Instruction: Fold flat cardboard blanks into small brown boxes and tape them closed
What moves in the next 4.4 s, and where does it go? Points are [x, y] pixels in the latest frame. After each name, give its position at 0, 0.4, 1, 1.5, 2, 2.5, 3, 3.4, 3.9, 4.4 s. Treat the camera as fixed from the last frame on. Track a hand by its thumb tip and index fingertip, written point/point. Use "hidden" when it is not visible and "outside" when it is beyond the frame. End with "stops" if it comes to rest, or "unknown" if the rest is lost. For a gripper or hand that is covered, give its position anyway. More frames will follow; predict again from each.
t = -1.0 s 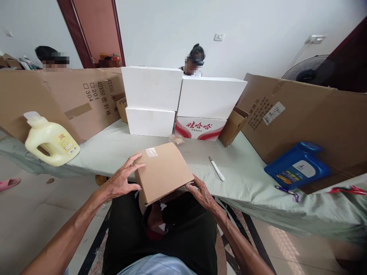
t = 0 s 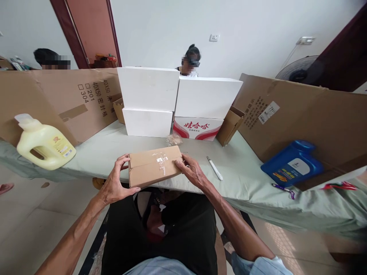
small brown cardboard box: [155, 167] [156, 168] [161, 172] [162, 174] [163, 176] [162, 173] [160, 172] [162, 173] [165, 175] [164, 177]
white utility knife: [215, 169] [213, 167] [181, 169] [175, 175] [178, 174] [186, 165] [205, 169] [206, 170] [193, 171] [182, 176]
left hand: [139, 185]/[129, 159] [137, 187]/[129, 168] [141, 190]/[137, 172] [143, 191]/[141, 173] [142, 192]/[142, 173] [139, 190]/[137, 172] [137, 191]/[134, 175] [138, 190]/[139, 175] [140, 190]/[143, 177] [140, 191]/[143, 178]
right hand: [176, 159]/[173, 156] [210, 168]/[212, 167] [190, 170]/[189, 173] [183, 177]/[185, 181] [184, 174]/[190, 179] [189, 161]/[204, 167] [210, 171]/[211, 175] [210, 173]/[211, 175] [199, 171]/[200, 177] [187, 175]/[192, 182]

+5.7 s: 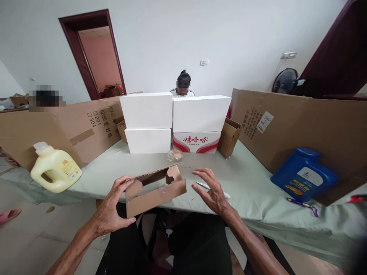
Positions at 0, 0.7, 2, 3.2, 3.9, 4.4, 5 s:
small brown cardboard box: [155, 191] [156, 189] [149, 192] [145, 195] [140, 202] [140, 203] [139, 213]
left hand: [131, 212]/[134, 181] [151, 183]/[154, 177] [154, 179]/[156, 186] [118, 158]/[114, 157] [143, 191]/[141, 184] [142, 188]/[139, 187] [138, 204]/[135, 194]
right hand: [193, 184]/[192, 174] [164, 193]/[165, 179] [157, 199]/[159, 176] [161, 178]/[157, 172] [159, 192]/[156, 188] [158, 194]/[155, 191] [158, 209]/[155, 204]

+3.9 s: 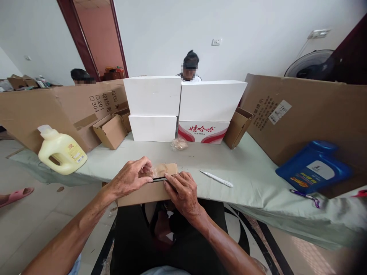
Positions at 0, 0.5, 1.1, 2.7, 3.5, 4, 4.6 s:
small brown cardboard box: [148, 187] [148, 188] [147, 197] [167, 183] [150, 179] [146, 184] [144, 183]
left hand: [151, 177]/[149, 170] [150, 175]/[146, 173] [145, 189]/[143, 179] [185, 145]/[186, 142] [132, 177]/[139, 178] [124, 175]/[144, 173] [125, 180]/[136, 175]
right hand: [166, 179]/[163, 175] [166, 181]/[163, 178] [165, 195]/[163, 190] [155, 183]/[157, 187] [166, 170]/[163, 166] [167, 180]/[162, 175] [161, 188]/[163, 186]

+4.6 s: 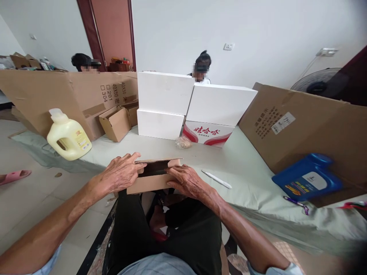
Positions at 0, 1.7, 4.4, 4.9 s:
small brown cardboard box: [152, 176] [152, 173] [247, 135] [247, 135]
left hand: [133, 171]/[144, 167] [141, 163]/[126, 158] [153, 165]/[153, 164] [119, 132]/[100, 121]
right hand: [168, 182]/[170, 180] [181, 193]/[185, 192] [235, 153]/[236, 155] [229, 163]/[228, 166]

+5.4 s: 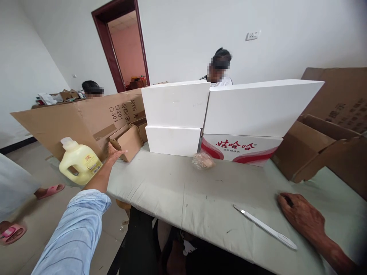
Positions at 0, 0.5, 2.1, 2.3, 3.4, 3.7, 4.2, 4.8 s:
small brown cardboard box: [127, 142] [134, 162] [175, 207] [173, 204] [176, 206] [177, 204] [178, 202] [173, 199]
left hand: [128, 151]/[109, 139] [130, 178]/[113, 158] unknown
right hand: [279, 196]/[278, 199] [280, 196]/[279, 197] [202, 232]/[201, 199] [199, 217]/[197, 198] [193, 248]/[197, 198] [196, 229]/[199, 194] [193, 237]/[206, 199] [196, 208]/[200, 179]

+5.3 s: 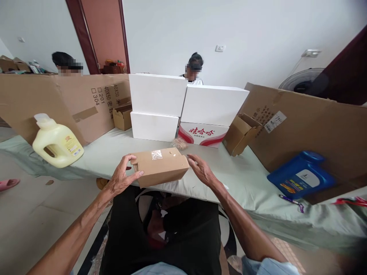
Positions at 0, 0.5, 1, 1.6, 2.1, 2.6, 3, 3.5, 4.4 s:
white utility knife: [222, 184] [210, 170] [168, 165] [156, 166] [159, 165] [186, 161] [196, 155] [203, 177] [214, 184]
left hand: [141, 170]/[136, 159] [142, 174]/[142, 164] [145, 185]/[142, 171] [144, 188]/[142, 174] [143, 188]/[142, 174] [144, 183]/[142, 169] [144, 184]/[147, 170] [145, 182]/[149, 169] [161, 169]/[164, 164]
right hand: [188, 161]/[186, 155] [209, 168]/[208, 172] [175, 164]/[175, 169] [165, 164]/[170, 167] [163, 159]/[172, 164] [187, 158]/[193, 163] [195, 155]/[198, 160] [204, 173]/[202, 175] [173, 178]/[174, 169]

